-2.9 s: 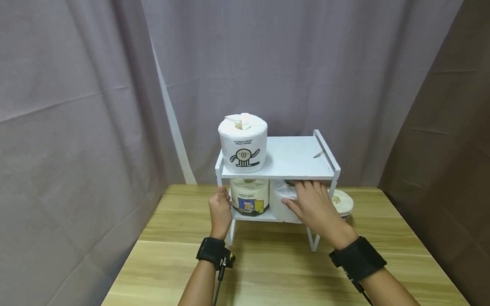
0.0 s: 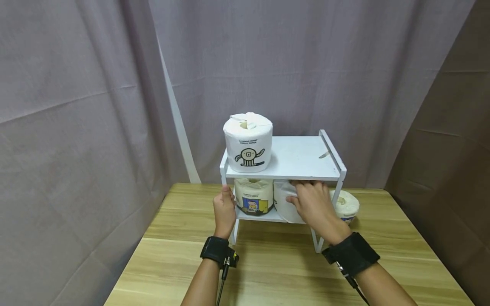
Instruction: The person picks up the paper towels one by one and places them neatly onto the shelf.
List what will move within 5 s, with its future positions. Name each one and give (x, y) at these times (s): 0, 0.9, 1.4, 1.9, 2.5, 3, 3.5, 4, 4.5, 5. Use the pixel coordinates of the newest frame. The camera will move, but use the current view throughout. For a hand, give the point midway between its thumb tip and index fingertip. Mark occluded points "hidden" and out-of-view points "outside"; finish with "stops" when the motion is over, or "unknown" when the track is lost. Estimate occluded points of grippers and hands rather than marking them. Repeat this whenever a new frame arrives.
right hand: (297, 194) (296, 192) (290, 197) (289, 192) (294, 194) (297, 189) (299, 186) (296, 186) (291, 183) (291, 184)

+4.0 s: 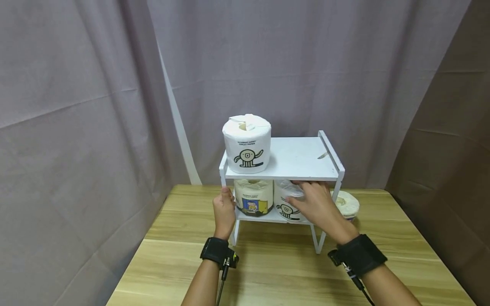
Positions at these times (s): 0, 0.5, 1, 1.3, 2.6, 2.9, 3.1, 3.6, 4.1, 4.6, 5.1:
right hand: (296, 187) (290, 183) (290, 185) (292, 185) (299, 185) (299, 187) (299, 187) (300, 188) (304, 191) (317, 197) (337, 196)

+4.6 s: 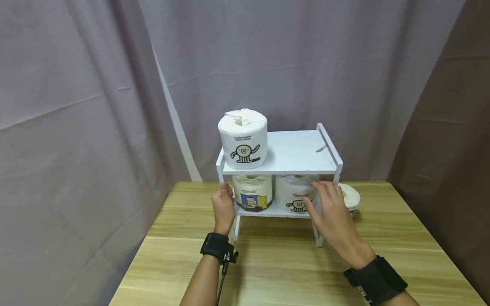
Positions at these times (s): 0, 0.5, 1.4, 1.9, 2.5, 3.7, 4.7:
right hand: (315, 191) (335, 190) (346, 186) (343, 190) (338, 194) (339, 197) (345, 197)

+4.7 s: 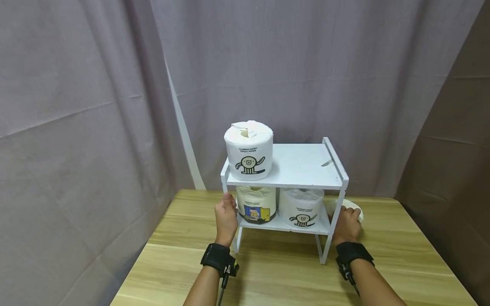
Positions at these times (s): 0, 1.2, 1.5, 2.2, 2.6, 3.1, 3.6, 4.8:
cream paper roll with brown base: (345, 218) (346, 220) (345, 220) (348, 219) (350, 218) (353, 214) (359, 210) (369, 194)
right hand: (351, 211) (347, 216) (346, 217) (346, 218) (348, 217) (351, 214) (357, 210) (370, 195)

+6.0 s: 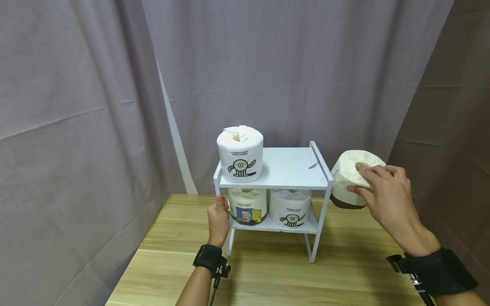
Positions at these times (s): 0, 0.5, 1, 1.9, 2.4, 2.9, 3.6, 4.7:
cream paper roll with brown base: (356, 179) (358, 173) (361, 167) (364, 152) (351, 147) (332, 147) (306, 153) (294, 158)
right hand: (362, 180) (364, 176) (370, 170) (374, 154) (361, 150) (341, 148) (314, 155) (298, 149)

